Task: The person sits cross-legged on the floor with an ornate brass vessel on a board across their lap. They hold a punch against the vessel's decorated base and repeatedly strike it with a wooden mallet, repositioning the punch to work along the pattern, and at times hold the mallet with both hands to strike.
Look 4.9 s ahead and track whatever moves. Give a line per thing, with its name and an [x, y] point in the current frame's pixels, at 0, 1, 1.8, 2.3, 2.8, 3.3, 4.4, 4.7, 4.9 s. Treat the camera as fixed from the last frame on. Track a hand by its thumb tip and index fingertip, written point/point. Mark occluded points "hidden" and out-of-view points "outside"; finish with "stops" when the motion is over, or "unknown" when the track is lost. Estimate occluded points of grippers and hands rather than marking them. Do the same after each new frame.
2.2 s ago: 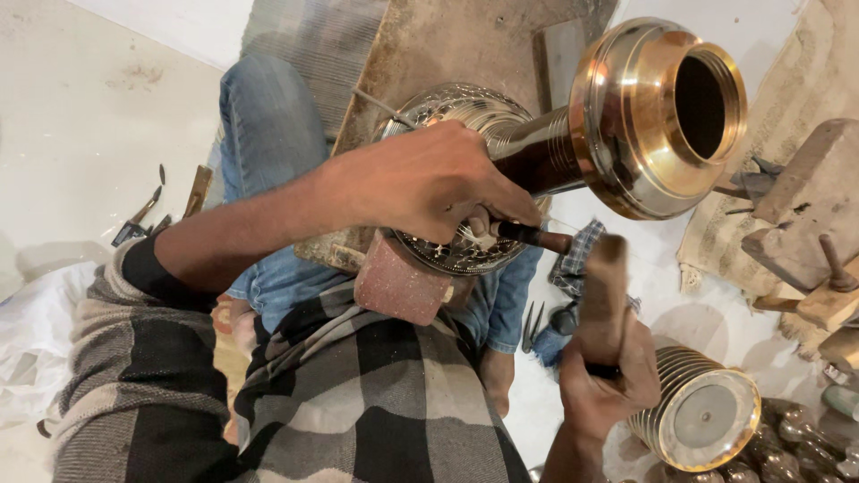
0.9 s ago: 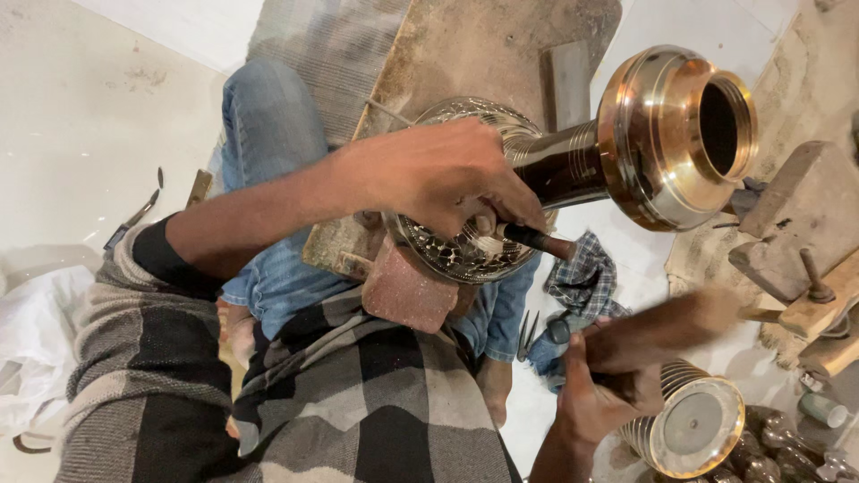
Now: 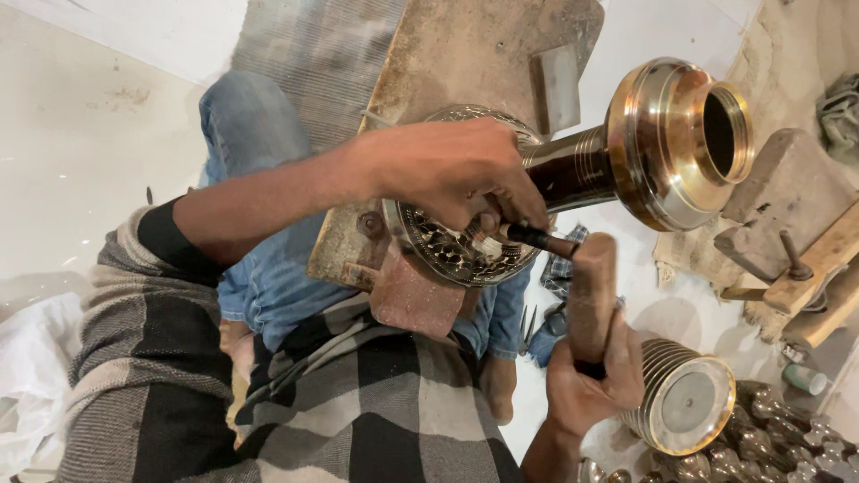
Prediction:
dark metal punch: [534, 239] [518, 257] [518, 259] [524, 259] [529, 262] [527, 259] [530, 265] [446, 103] [318, 127]
wooden mallet stick: [592, 301] [585, 340] [592, 362] [569, 340] [626, 400] [577, 347] [639, 459] [614, 350] [569, 313]
left hand: [491, 218]/[550, 232] [477, 220]/[535, 250] [478, 225]/[534, 256] [487, 215]/[536, 252] [498, 213]/[543, 256] [495, 210]/[531, 252] [489, 210]/[493, 219] [451, 128]/[465, 107] [322, 142]/[344, 130]
right hand: [572, 329]/[598, 328] [551, 352]/[585, 342] [554, 364]/[592, 355] [556, 362]/[573, 361] [568, 361]/[600, 366] [567, 360]/[571, 368] [592, 375]/[622, 376] [539, 336]/[599, 311] [522, 320]/[549, 273]

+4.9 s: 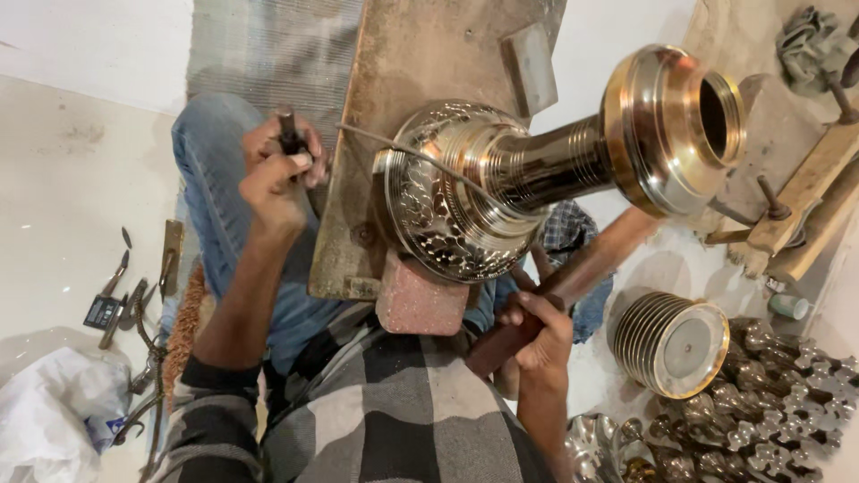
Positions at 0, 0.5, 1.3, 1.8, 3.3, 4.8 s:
ornate brass vase: [544, 169] [516, 148] [504, 155] [483, 143] [513, 194] [513, 194]
dark metal punch: [290, 140] [335, 107] [258, 95] [255, 138] [501, 238] [496, 230]
wooden mallet stick: [566, 284] [532, 252] [529, 242] [561, 195] [525, 255] [600, 271]
left hand: [297, 154]/[317, 138] [384, 95]/[368, 77] [304, 56]/[300, 58] [293, 129]/[278, 96] [469, 232]/[502, 218] [468, 225]/[490, 214]
right hand: [522, 298]/[541, 247] [480, 275]/[482, 238] [469, 267]/[477, 229] [509, 231]/[512, 163] [511, 324]/[546, 279] [559, 320]/[607, 291]

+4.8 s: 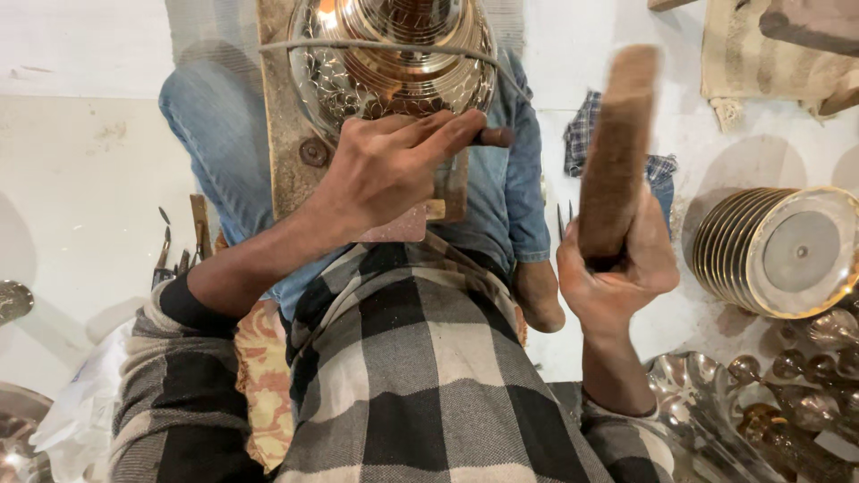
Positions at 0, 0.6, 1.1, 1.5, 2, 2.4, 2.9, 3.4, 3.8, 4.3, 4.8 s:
dark metal punch: [486, 137] [485, 142] [494, 143] [500, 144] [493, 141] [488, 144] [498, 148] [502, 146] [504, 147] [491, 150] [496, 151]
wooden mallet stick: [617, 154] [592, 152] [572, 157] [602, 163] [549, 152] [550, 159] [609, 168] [565, 163] [583, 173] [542, 167] [595, 183]
left hand: [454, 139]/[474, 118] [457, 143]/[480, 120] [459, 149]/[489, 121] [460, 147]/[493, 123] [472, 143]/[495, 123] [474, 174]/[494, 124] [470, 156]/[496, 123] [468, 145]/[501, 124] [471, 145]/[503, 121] [471, 155]/[499, 125] [463, 147]/[499, 126]
right hand: [581, 227]/[628, 175] [570, 223]/[615, 172] [565, 223]/[605, 170] [571, 219]/[599, 174] [572, 225]/[590, 171] [569, 228]/[592, 176] [574, 213]/[620, 173] [571, 221]/[601, 172] [571, 222]/[606, 182] [560, 231]/[579, 180] [566, 230]/[616, 190]

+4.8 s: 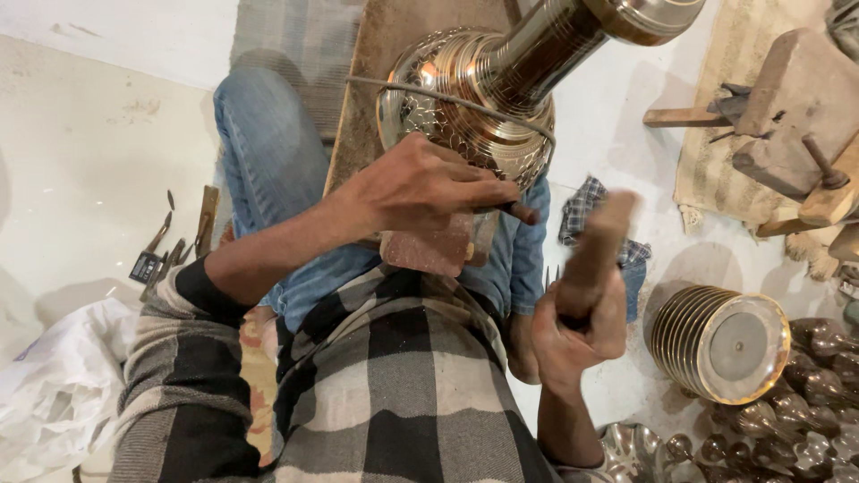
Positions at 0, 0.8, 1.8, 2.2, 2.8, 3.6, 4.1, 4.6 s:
dark metal punch: [515, 209] [502, 212] [510, 222] [511, 222] [514, 228] stops
wooden mallet stick: [595, 255] [547, 249] [582, 273] [593, 295] [593, 302] [587, 302] [581, 290] [571, 287]
left hand: [484, 200]/[525, 189] [482, 193]/[519, 194] [479, 191]/[524, 200] [474, 191]/[521, 200] [475, 192]/[519, 210] [479, 202]/[520, 207] [476, 195]/[522, 209] [479, 192]/[530, 212]
right hand: [561, 291]/[613, 265] [542, 306]/[576, 267] [564, 299]/[610, 276] [575, 289]/[603, 282] [568, 305]/[613, 300] [579, 313]/[612, 297] [579, 316]/[616, 297] [587, 310]/[610, 288]

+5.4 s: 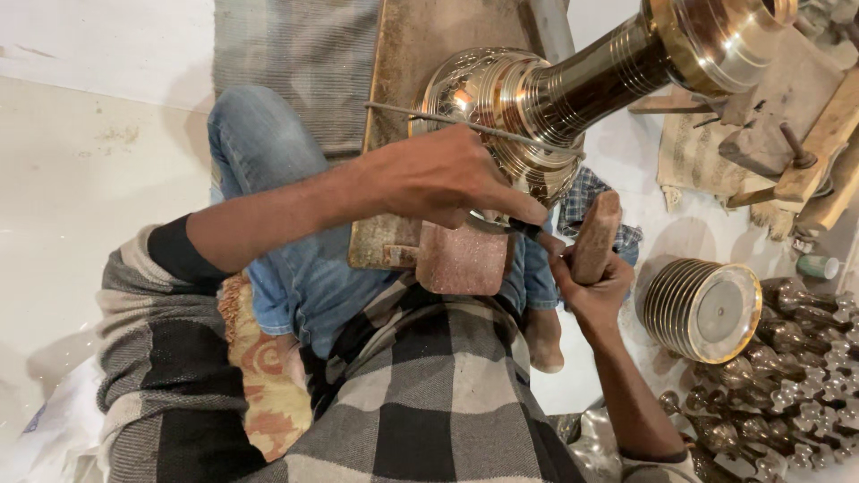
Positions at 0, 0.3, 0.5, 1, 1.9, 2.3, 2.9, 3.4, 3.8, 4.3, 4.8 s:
dark metal punch: [532, 232] [535, 236] [537, 237] [532, 231] [531, 223] [525, 219] [524, 219] [523, 220] [518, 219] [513, 215] [512, 211]
wooden mallet stick: [595, 239] [637, 253] [609, 265] [644, 281] [654, 283] [650, 285] [655, 273] [601, 248] [595, 244] [640, 272] [591, 244]
left hand: [489, 198]/[551, 217] [500, 205]/[554, 225] [502, 203]/[547, 220] [493, 188]/[555, 224] [485, 180]/[541, 205] [483, 180]/[541, 200] [488, 185]/[538, 203] [487, 184]/[540, 200] [489, 185]/[535, 204] [488, 190]/[541, 206] [480, 171]/[534, 191]
right hand: [554, 250]/[560, 253] [586, 243]/[595, 242] [592, 259]/[618, 249] [612, 239]/[620, 249] [617, 237]/[630, 240] [610, 234]/[620, 260] [622, 228]/[636, 233] [610, 247]/[634, 242] [613, 236]/[633, 233] [625, 223]/[640, 236] [612, 234]/[634, 234]

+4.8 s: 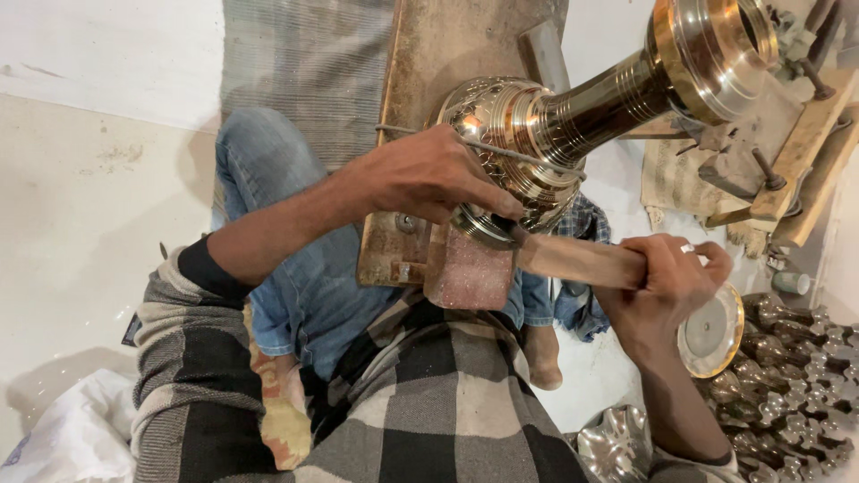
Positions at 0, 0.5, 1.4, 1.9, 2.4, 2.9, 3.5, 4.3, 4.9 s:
ornate brass vase: [577, 118] [577, 118] [577, 118] [577, 118] [551, 131] [524, 143] stops
dark metal punch: [510, 229] [519, 236] [512, 232] [362, 115] [483, 183] [499, 211] [493, 219] [492, 224] [505, 223]
wooden mallet stick: [585, 262] [619, 285] [586, 258] [661, 295] [601, 274] [503, 224] [531, 243] [549, 247] [608, 251]
left hand: [478, 191]/[532, 211] [487, 196]/[539, 224] [477, 192]/[533, 210] [386, 142]/[381, 108] [478, 203]/[495, 170] [438, 212]/[498, 192] [467, 218]/[500, 202] [452, 220]/[494, 209] [447, 222]/[501, 205]
right hand: [604, 251]/[625, 251] [602, 250]/[615, 255] [606, 244]/[624, 247] [560, 261]/[582, 260] [500, 236]/[520, 234] [477, 269]/[489, 268] [558, 287]/[569, 286] [574, 286]/[583, 282] [569, 271]/[578, 275]

